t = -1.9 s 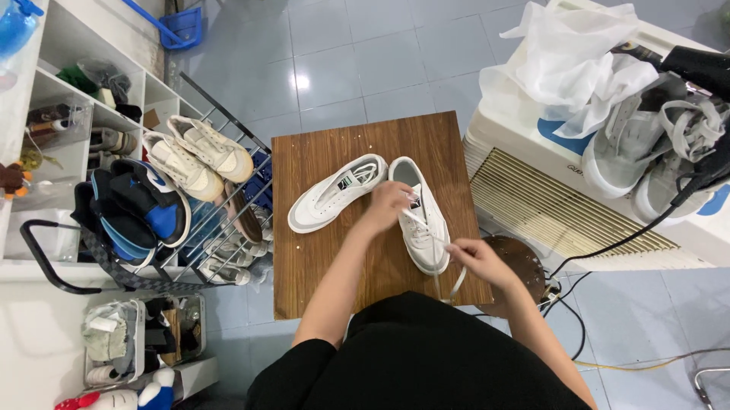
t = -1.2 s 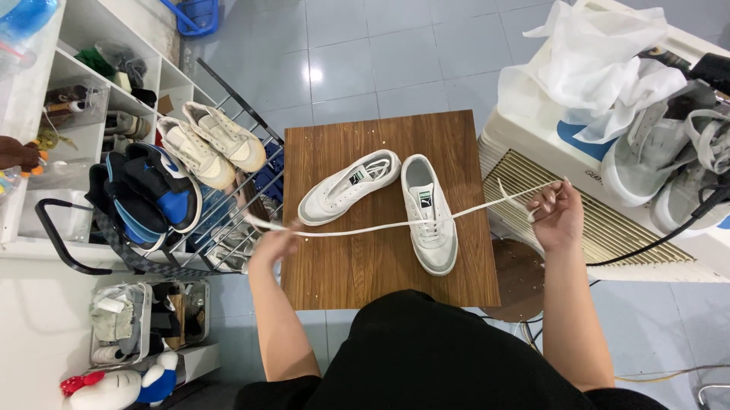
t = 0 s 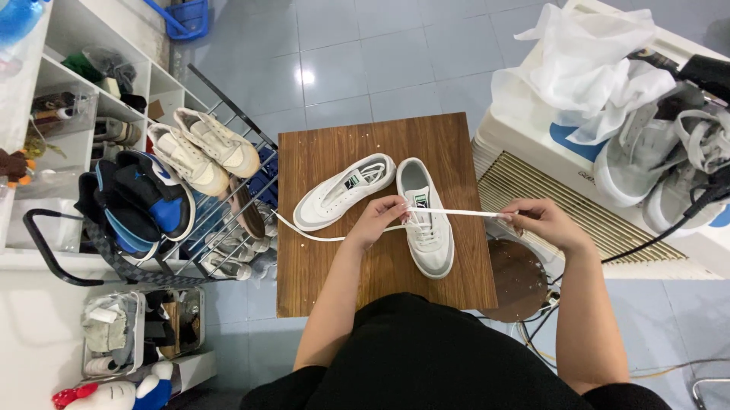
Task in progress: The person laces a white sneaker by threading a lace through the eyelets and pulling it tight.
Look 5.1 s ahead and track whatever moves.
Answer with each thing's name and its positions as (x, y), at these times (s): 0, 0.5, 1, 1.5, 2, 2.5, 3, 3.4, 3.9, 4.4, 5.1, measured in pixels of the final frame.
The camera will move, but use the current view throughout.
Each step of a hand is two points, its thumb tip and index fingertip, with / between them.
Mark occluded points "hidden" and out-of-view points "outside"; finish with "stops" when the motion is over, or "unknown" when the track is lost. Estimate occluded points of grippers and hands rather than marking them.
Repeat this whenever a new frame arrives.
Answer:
flat white shoelace: (430, 212) (427, 219) (426, 214) (424, 230) (431, 233) (430, 232) (418, 228) (403, 217) (398, 208) (425, 223) (399, 220)
left hand: (404, 206)/(409, 212) (393, 210)/(397, 219) (384, 211)/(390, 219) (365, 248)/(365, 250) (427, 222)/(428, 217) (425, 226)/(429, 224) (408, 216)/(410, 218) (224, 191)/(222, 194) (244, 193)/(237, 191) (398, 227)/(397, 218) (350, 200)/(348, 189)
right hand: (506, 220)/(498, 219) (489, 228)/(488, 221) (512, 207)/(515, 200) (452, 213)/(456, 210) (445, 217)/(448, 215) (437, 219)/(438, 204) (427, 223)/(426, 212) (428, 223)/(429, 213) (422, 212)/(426, 209) (580, 180)/(553, 178) (395, 229)/(390, 215)

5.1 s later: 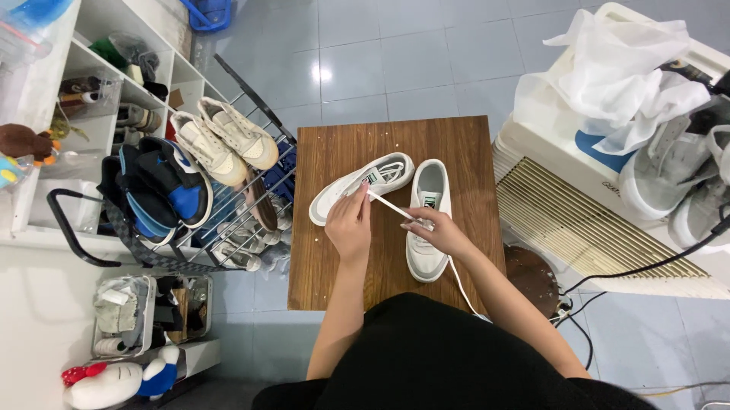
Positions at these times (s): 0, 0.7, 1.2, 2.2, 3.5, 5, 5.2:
flat white shoelace: (413, 218) (419, 240) (400, 238) (418, 233) (425, 240) (428, 227) (433, 221)
left hand: (365, 194)/(364, 184) (397, 220)/(400, 212) (403, 221)/(404, 218) (410, 225)/(410, 220) (422, 239)/(413, 215) (413, 221)/(415, 211) (413, 231)/(416, 213)
right hand: (407, 227)/(403, 212) (404, 244)/(399, 248) (395, 241)/(391, 229) (425, 225)/(424, 219) (429, 226)/(428, 220) (546, 180)/(523, 181) outside/(711, 188)

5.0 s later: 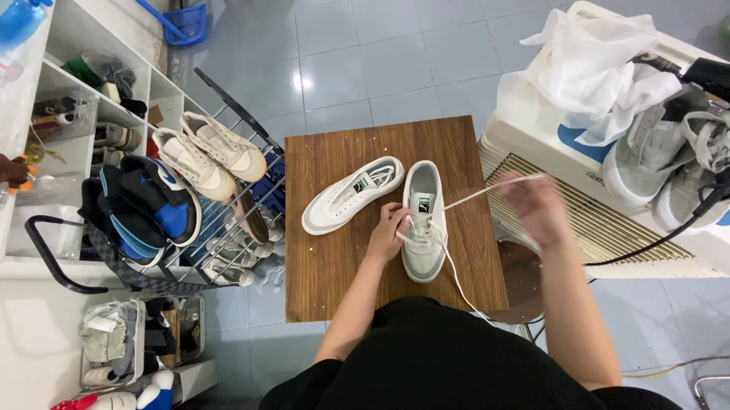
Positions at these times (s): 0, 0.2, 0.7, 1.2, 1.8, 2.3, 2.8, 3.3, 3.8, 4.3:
flat white shoelace: (424, 229) (429, 223) (440, 235) (440, 236) (433, 224) (425, 230) (432, 233) (432, 237) (430, 232) (434, 231)
left hand: (408, 224)/(410, 213) (409, 234)/(412, 215) (430, 203)/(424, 194) (429, 200)/(427, 196) (415, 208)/(420, 204) (352, 197)/(368, 201) (405, 218)/(406, 215) (435, 232)/(434, 227) (422, 216)/(417, 210) (426, 201)/(425, 197)
right hand: (536, 176)/(514, 178) (712, 177)/(693, 175) (509, 245)/(522, 240) (448, 234)/(452, 238) (451, 219)/(445, 210) (474, 235)/(466, 251) (473, 247)/(480, 249) (439, 236)/(436, 218) (445, 230)/(442, 229) (444, 226)/(445, 223)

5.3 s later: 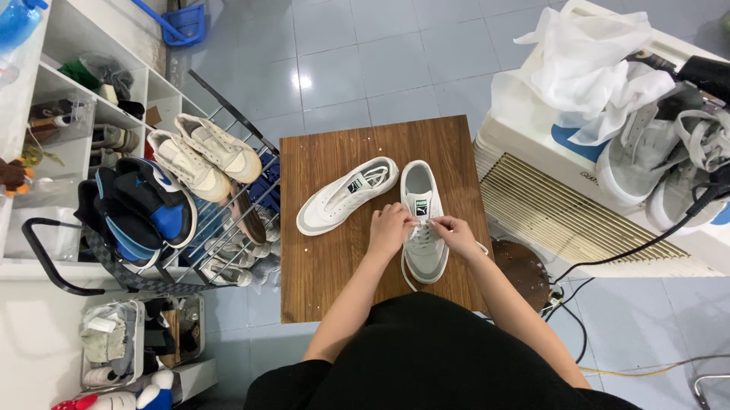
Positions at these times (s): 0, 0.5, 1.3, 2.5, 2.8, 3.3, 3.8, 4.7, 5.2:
flat white shoelace: (423, 230) (423, 228) (422, 227) (413, 227) (407, 226) (383, 226) (380, 231) (417, 224) (418, 221)
left hand: (413, 224)/(411, 223) (338, 197)/(326, 192) (372, 206)/(369, 203) (384, 239)/(387, 231) (315, 242)/(328, 233) (246, 248)/(248, 236) (230, 238)/(224, 236) (411, 221)/(408, 219) (414, 221)/(412, 220)
right hand: (432, 223)/(428, 223) (453, 222)/(451, 219) (445, 228)/(443, 226) (413, 199)/(420, 191) (412, 196)/(416, 185) (393, 238)/(386, 222) (392, 253)/(376, 226) (420, 194)/(422, 191) (419, 194)/(420, 193)

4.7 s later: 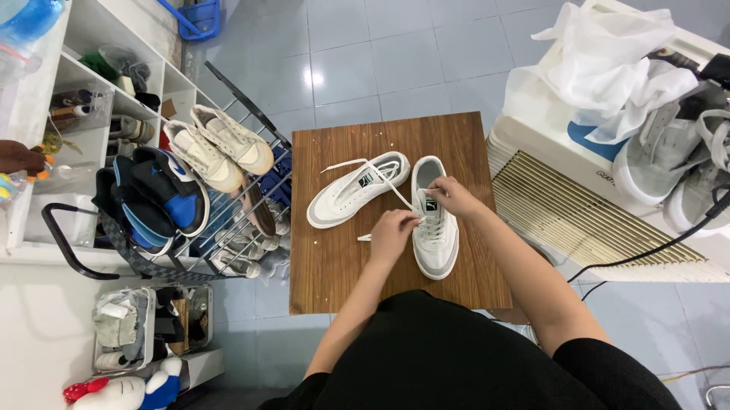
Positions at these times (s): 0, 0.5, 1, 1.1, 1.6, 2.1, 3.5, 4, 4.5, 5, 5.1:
left hand: (419, 219)/(416, 217) (422, 219)/(420, 219) (421, 216)/(420, 218) (420, 217)/(419, 219) (422, 218)/(420, 219) (427, 218)/(425, 218) (425, 216)/(423, 215) (414, 206)/(410, 207) (403, 207)/(402, 214) (401, 206)/(400, 212) (397, 205)/(396, 210)
right hand: (428, 193)/(430, 191) (427, 193)/(428, 192) (426, 191)/(428, 191) (426, 191)/(428, 191) (427, 191)/(428, 192) (427, 188)/(431, 182) (444, 215)/(442, 216) (531, 172)/(532, 168) (455, 206)/(452, 211) (473, 192)/(474, 200) (475, 195)/(476, 199)

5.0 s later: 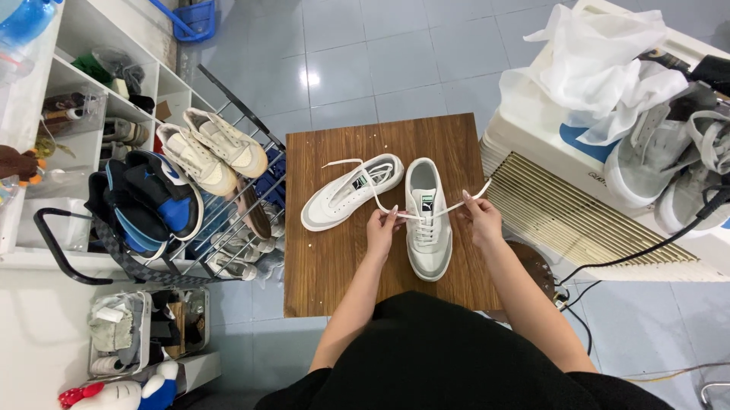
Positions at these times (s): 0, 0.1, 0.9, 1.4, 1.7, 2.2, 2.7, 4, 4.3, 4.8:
flat white shoelace: (427, 221) (426, 223) (438, 228) (432, 223) (425, 229) (433, 227) (433, 229) (424, 232) (425, 233) (417, 233)
left hand: (395, 210)/(395, 216) (391, 209)/(390, 214) (469, 205)/(473, 205) (403, 221)/(411, 229) (389, 229)/(393, 240) (429, 219)/(431, 215) (429, 221)/(430, 219) (419, 216)/(416, 213) (422, 216)/(420, 211) (400, 203)/(402, 198)
right hand: (467, 195)/(468, 202) (468, 198)/(470, 201) (495, 203)/(501, 183) (473, 214)/(473, 207) (453, 213)/(449, 213) (443, 217)/(448, 209) (440, 219)/(440, 197) (434, 214)/(430, 208) (434, 217)/(431, 210) (428, 223)/(428, 214)

